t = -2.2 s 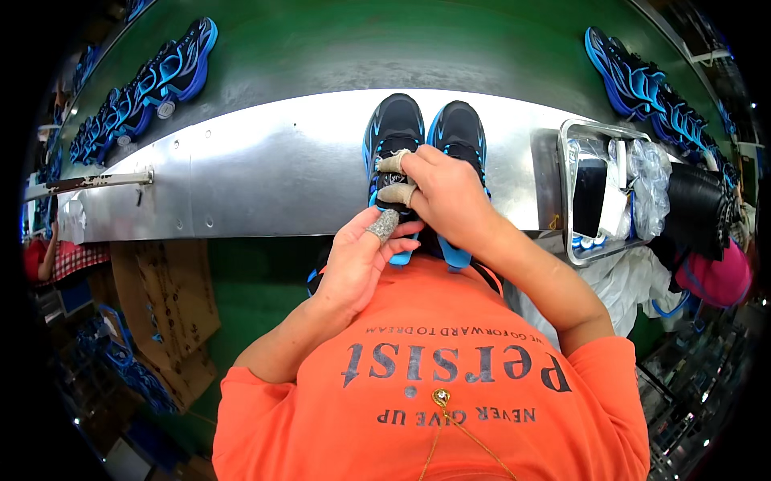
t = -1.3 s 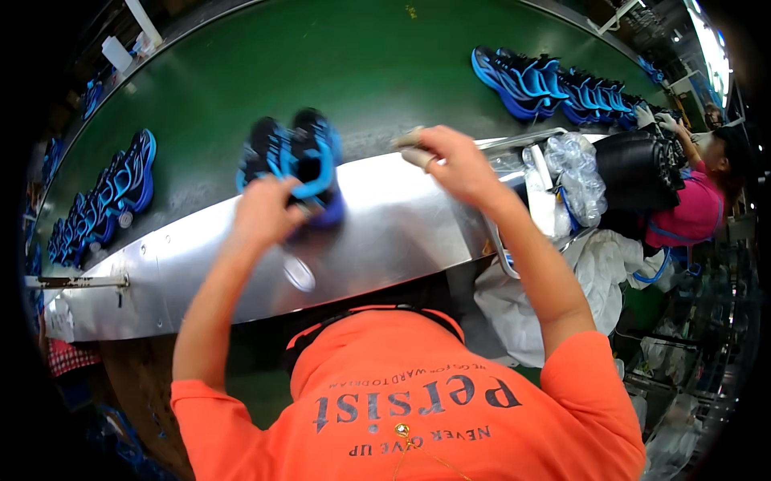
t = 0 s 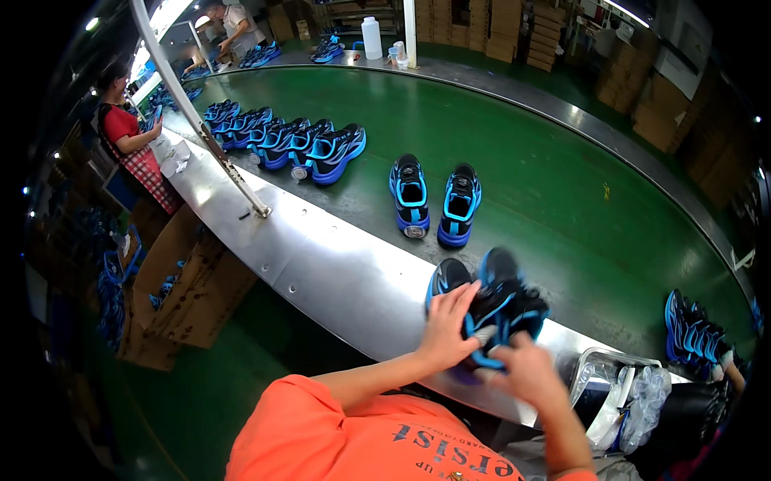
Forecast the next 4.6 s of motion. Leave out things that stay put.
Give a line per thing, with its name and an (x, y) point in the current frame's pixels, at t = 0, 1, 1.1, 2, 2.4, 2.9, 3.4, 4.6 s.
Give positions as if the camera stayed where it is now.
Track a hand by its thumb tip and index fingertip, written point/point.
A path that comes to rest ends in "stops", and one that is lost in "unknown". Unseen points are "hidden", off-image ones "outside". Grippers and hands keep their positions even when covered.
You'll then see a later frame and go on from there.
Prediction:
black and blue sneaker: (451, 310) (460, 346) (462, 346) (472, 353) (478, 350) (482, 357) (488, 352) (496, 354)
black and blue sneaker: (506, 307) (503, 365) (505, 366) (516, 372) (523, 374) (528, 378) stops
left hand: (482, 333)/(479, 286) (456, 374)/(469, 369) (458, 371)/(483, 361) (477, 372)/(494, 359) (490, 376)/(498, 361) (497, 379)/(506, 366) (485, 369)/(498, 350) (507, 408)/(513, 405)
right hand: (479, 381)/(492, 357) (497, 394)/(491, 370) (501, 397)/(502, 366) (502, 406)/(513, 371) (518, 397)/(516, 378) (522, 395)/(529, 376) stops

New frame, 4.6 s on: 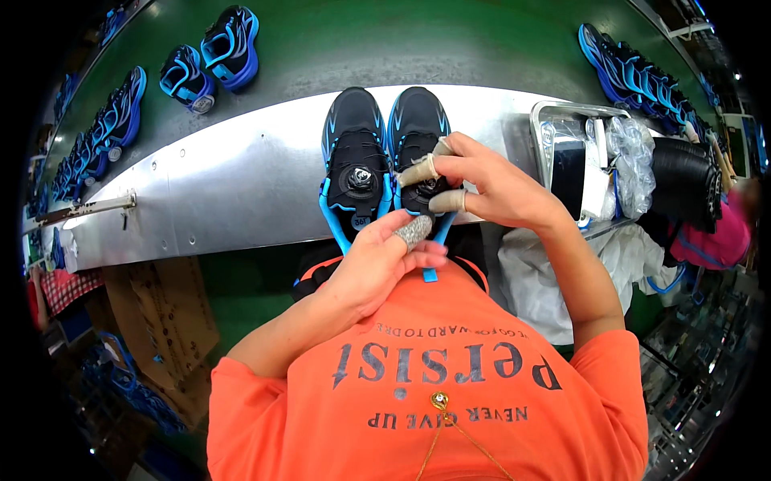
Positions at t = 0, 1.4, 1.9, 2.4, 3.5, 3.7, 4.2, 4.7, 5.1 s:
black and blue sneaker: (357, 168) (371, 162) (373, 167) (376, 165) stops
black and blue sneaker: (420, 171) (436, 168) (436, 166) (439, 163) (442, 157) stops
left hand: (418, 228)/(431, 218) (395, 188)/(394, 160) (379, 189)/(388, 161) (382, 182)/(393, 148) (373, 200)/(391, 196) (379, 202)/(397, 197) (370, 202)/(390, 200) (382, 176)/(367, 166) (387, 185)/(374, 160)
right hand: (435, 203)/(420, 173) (452, 177)/(450, 152) (440, 151)/(436, 142) (437, 151)/(437, 144) (391, 178)/(380, 155) (390, 187)/(378, 164) (396, 167)/(389, 136) (403, 200)/(387, 141) (401, 193)/(393, 142)

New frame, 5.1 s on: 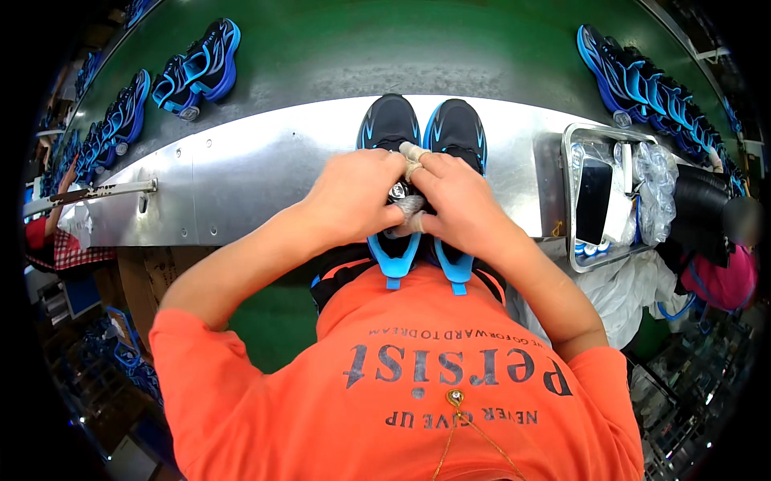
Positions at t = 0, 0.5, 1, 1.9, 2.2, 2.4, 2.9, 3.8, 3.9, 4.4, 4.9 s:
black and blue sneaker: (392, 183) (389, 181) (383, 119) (263, 46) stops
black and blue sneaker: (455, 184) (455, 184) (452, 143) (317, 30) stops
black and blue sneaker: (602, 70) (602, 70) (602, 70) (588, 57) (441, 95) (398, 161) (419, 193) (454, 191) (457, 191) (462, 183) (466, 185)
black and blue sneaker: (630, 83) (630, 83) (630, 83) (622, 66) (512, 94) (474, 170) (489, 199) (513, 195) (517, 196) (521, 186) (531, 189)
left hand: (396, 208)/(385, 180) (390, 245)/(391, 240) (411, 156)/(398, 159) (432, 179)/(429, 147) (432, 150)/(395, 109) (398, 192)/(375, 143) (403, 199)/(430, 172) (427, 214)/(461, 184) (427, 213)/(460, 182) (445, 237)/(469, 193) (468, 231)/(472, 184)
right hand: (411, 218)/(405, 162) (398, 198)/(382, 173) (523, 134)/(513, 127) (588, 75)/(600, 72) (479, 146)/(488, 122) (457, 276)/(448, 241) (480, 196)/(476, 164) (507, 219)/(494, 185) (507, 221)/(500, 184) (507, 214)/(495, 183) (511, 224)/(500, 200)

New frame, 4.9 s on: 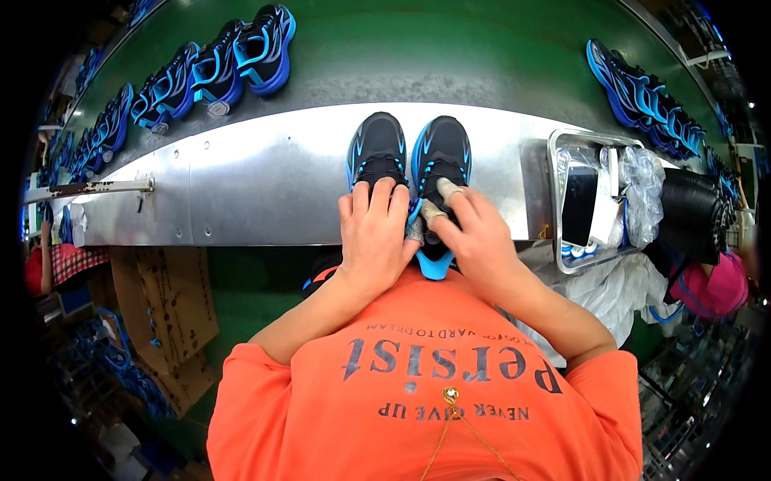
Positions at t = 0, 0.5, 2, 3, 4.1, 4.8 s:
black and blue sneaker: (379, 192) (388, 194) (415, 189) (434, 184) (440, 180) (440, 180)
black and blue sneaker: (441, 194) (453, 199) (490, 192) (517, 185) (523, 183) (528, 178)
left hand: (405, 237)/(404, 191) (386, 222)/(408, 197) (422, 218)/(433, 184) (431, 208)/(453, 191) (497, 222)/(503, 222) (507, 222)/(512, 223)
right hand: (446, 230)/(429, 206) (442, 230)/(435, 209) (476, 210)/(466, 190) (491, 208)/(487, 182) (499, 200)/(498, 180) (497, 201)/(496, 180)

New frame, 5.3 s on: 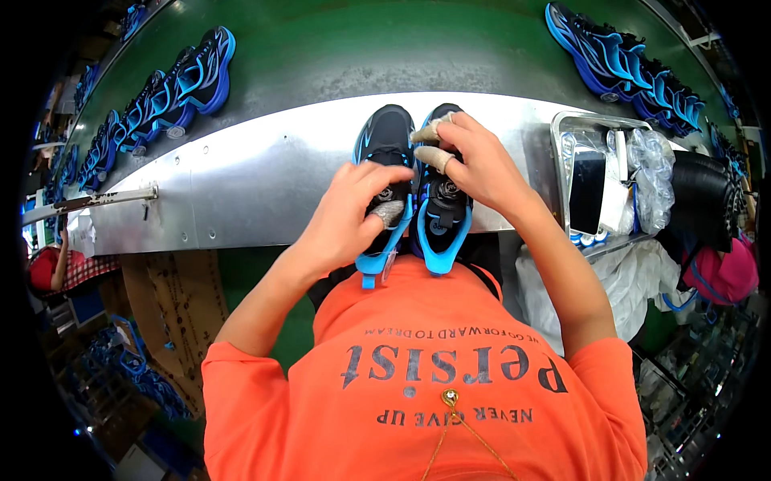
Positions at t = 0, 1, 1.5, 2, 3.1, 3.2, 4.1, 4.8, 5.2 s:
black and blue sneaker: (384, 186) (381, 181) (388, 178) (386, 178) (396, 174) (401, 174) (409, 175) stops
black and blue sneaker: (445, 186) (467, 180) stops
left hand: (384, 209)/(401, 180) (365, 223)/(384, 214) (391, 199)/(390, 170) (390, 210)/(385, 171) (400, 211)/(410, 207) (399, 213)/(410, 211) (411, 201)/(415, 166) (393, 207)/(408, 224) (413, 205)/(418, 204)
right hand: (424, 158)/(419, 136) (382, 195)/(368, 181) (388, 133)/(382, 104) (371, 141)/(361, 111) (346, 155)/(350, 144) (350, 147)/(354, 138) (387, 119)/(388, 95) (388, 118)/(387, 100) (392, 115)/(388, 98)

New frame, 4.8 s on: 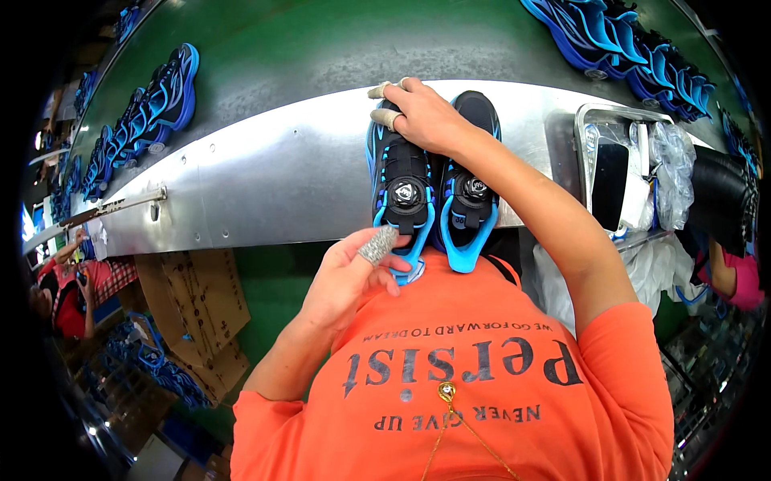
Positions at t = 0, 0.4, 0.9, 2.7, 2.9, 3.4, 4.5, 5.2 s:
black and blue sneaker: (404, 183) (406, 177) (415, 174) (422, 170) (421, 170) (430, 167) (438, 168) (459, 158)
black and blue sneaker: (470, 182) (470, 182) (470, 182) (470, 182) (470, 182) (470, 182) (470, 182) (497, 164)
left hand: (382, 225)/(400, 240) (406, 217)/(412, 215) (410, 217)/(424, 209) (428, 189)/(415, 176) (425, 185)/(414, 171) (410, 206)/(410, 196) (432, 212)/(448, 199) (497, 220)/(480, 217)
right hand: (376, 117)/(375, 95) (380, 114)/(376, 94) (422, 194)/(407, 176) (427, 205)/(431, 152) (441, 197)/(436, 157) (447, 196)/(429, 153) (453, 197)/(455, 174) (517, 181)/(508, 150)

